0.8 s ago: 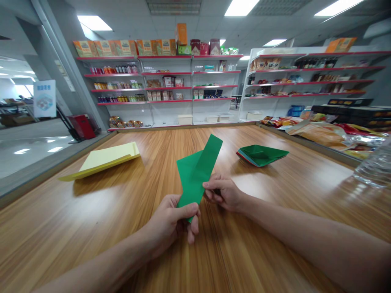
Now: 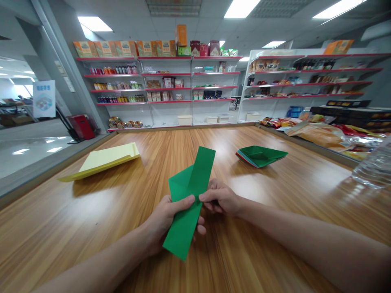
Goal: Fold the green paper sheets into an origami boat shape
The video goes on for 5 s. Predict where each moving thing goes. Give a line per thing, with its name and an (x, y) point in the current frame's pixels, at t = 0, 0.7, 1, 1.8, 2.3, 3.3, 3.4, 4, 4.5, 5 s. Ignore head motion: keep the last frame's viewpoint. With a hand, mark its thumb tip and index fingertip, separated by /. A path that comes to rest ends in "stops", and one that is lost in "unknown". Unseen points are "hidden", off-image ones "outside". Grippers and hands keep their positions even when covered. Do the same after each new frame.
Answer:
folded green paper sheet: (191, 195) (186, 208) (185, 211) (188, 207) (186, 216) (189, 239) (186, 240) (189, 241) (189, 240) (188, 244)
left hand: (196, 198)/(200, 205) (195, 199)/(200, 197) (196, 201)/(197, 199) (198, 201)/(205, 200) (198, 210)/(199, 202) (193, 208)/(194, 222) (198, 216)/(192, 229) (195, 196)/(189, 219) (194, 197)/(189, 218) (194, 200)/(184, 221)
right hand: (200, 198)/(210, 210) (205, 196)/(214, 204) (210, 175)/(220, 186) (196, 204)/(207, 224) (207, 188)/(224, 204) (196, 199)/(214, 218) (195, 194)/(209, 217) (193, 201)/(208, 217) (199, 190)/(208, 203) (199, 190)/(204, 201)

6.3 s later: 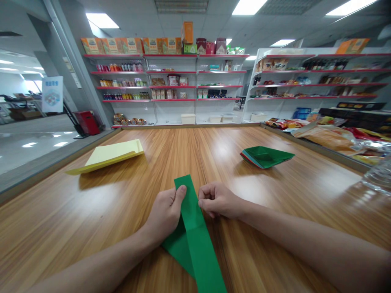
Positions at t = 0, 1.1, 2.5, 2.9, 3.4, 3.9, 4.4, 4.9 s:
folded green paper sheet: (194, 232) (194, 208) (191, 197) (191, 194) (194, 205) (194, 212) (191, 223) (187, 224)
left hand: (187, 187)/(178, 208) (196, 199)/(192, 198) (192, 202)/(206, 198) (198, 190)/(198, 205) (194, 189)/(192, 209) (189, 186)/(189, 206) (195, 187)/(200, 213) (194, 189)/(194, 218)
right hand: (200, 205)/(205, 208) (202, 200)/(205, 201) (199, 189)/(211, 199) (196, 192)/(203, 211) (195, 196)/(209, 218) (193, 193)/(207, 217) (197, 192)/(204, 220) (197, 201)/(200, 231)

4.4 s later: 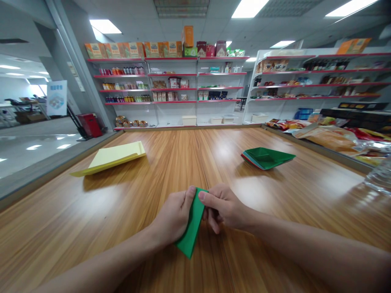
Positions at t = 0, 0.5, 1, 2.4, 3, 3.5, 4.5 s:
folded green paper sheet: (192, 223) (189, 223) (187, 227) (193, 211) (191, 214) (194, 217) (189, 227)
left hand: (196, 187)/(202, 213) (195, 189)/(195, 218) (198, 191)/(195, 224) (191, 182)/(183, 208) (191, 181)/(183, 207) (195, 188)/(188, 214) (196, 191)/(199, 224)
right hand: (198, 192)/(205, 220) (198, 201)/(202, 230) (200, 197)/(201, 227) (181, 249)/(190, 275) (186, 255)/(193, 286) (185, 227)/(202, 252) (197, 203)/(206, 236)

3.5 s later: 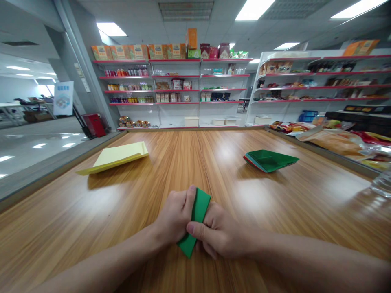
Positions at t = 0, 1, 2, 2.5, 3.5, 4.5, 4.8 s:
folded green paper sheet: (196, 218) (192, 228) (195, 219) (195, 225) (195, 215) (196, 187) (199, 195)
left hand: (198, 189)/(190, 214) (199, 192)/(201, 225) (195, 191)/(191, 214) (198, 191)/(193, 215) (196, 184)/(194, 206) (199, 192)/(197, 200) (197, 198)/(196, 208)
right hand: (188, 227)/(204, 252) (200, 204)/(208, 237) (190, 216)/(205, 242) (195, 205)/(209, 236) (198, 191)/(209, 219) (196, 195)/(205, 221) (195, 212)/(205, 242)

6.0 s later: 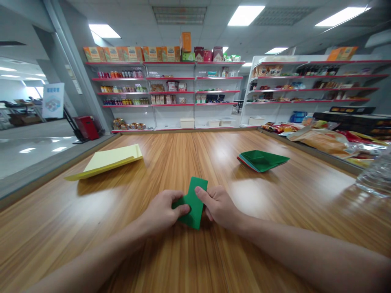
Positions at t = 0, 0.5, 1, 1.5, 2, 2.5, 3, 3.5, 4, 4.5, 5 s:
folded green paper sheet: (194, 204) (185, 234) (182, 232) (184, 235) (188, 235) (194, 226) (194, 220) (189, 218) (187, 222) (188, 217) (185, 225)
left hand: (193, 207)/(186, 212) (197, 197)/(190, 221) (199, 197)/(196, 227) (199, 195)/(195, 225) (202, 196)/(193, 221) (197, 190)/(189, 213) (195, 190)/(187, 214) (190, 186)/(183, 210) (189, 186)/(181, 210) (185, 186)/(181, 209) (191, 190)/(187, 214)
right hand: (196, 186)/(207, 214) (186, 215)/(197, 250) (196, 196)/(205, 233) (192, 205)/(208, 250) (186, 234)/(207, 278) (183, 245)/(200, 274) (182, 259)/(196, 282) (182, 255)/(195, 272) (182, 267)/(195, 278) (177, 232)/(191, 256) (186, 210)/(202, 241)

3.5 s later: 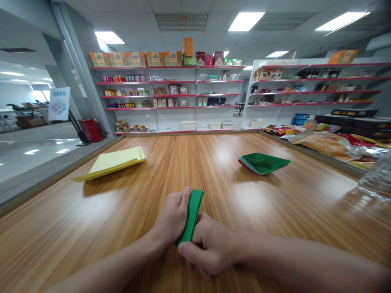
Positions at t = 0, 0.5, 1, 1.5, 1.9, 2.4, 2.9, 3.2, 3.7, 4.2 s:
folded green paper sheet: (192, 217) (190, 221) (191, 217) (189, 224) (188, 219) (189, 219) (189, 184) (192, 189) (179, 198) (189, 202)
left hand: (193, 188)/(186, 210) (191, 187)/(184, 210) (188, 187)/(184, 209) (194, 191)/(190, 214) (192, 190)/(190, 213) (193, 190)/(195, 210) (196, 198)/(190, 180) (191, 192)/(186, 178) (171, 176)/(178, 176) (182, 212)/(190, 190)
right hand: (186, 252)/(198, 268) (186, 264)/(198, 274) (181, 231)/(194, 254) (189, 209)/(205, 240) (192, 201)/(200, 231) (197, 192)/(204, 219) (201, 180)/(198, 187) (202, 191)/(199, 173) (194, 207)/(189, 211) (187, 216)/(186, 183)

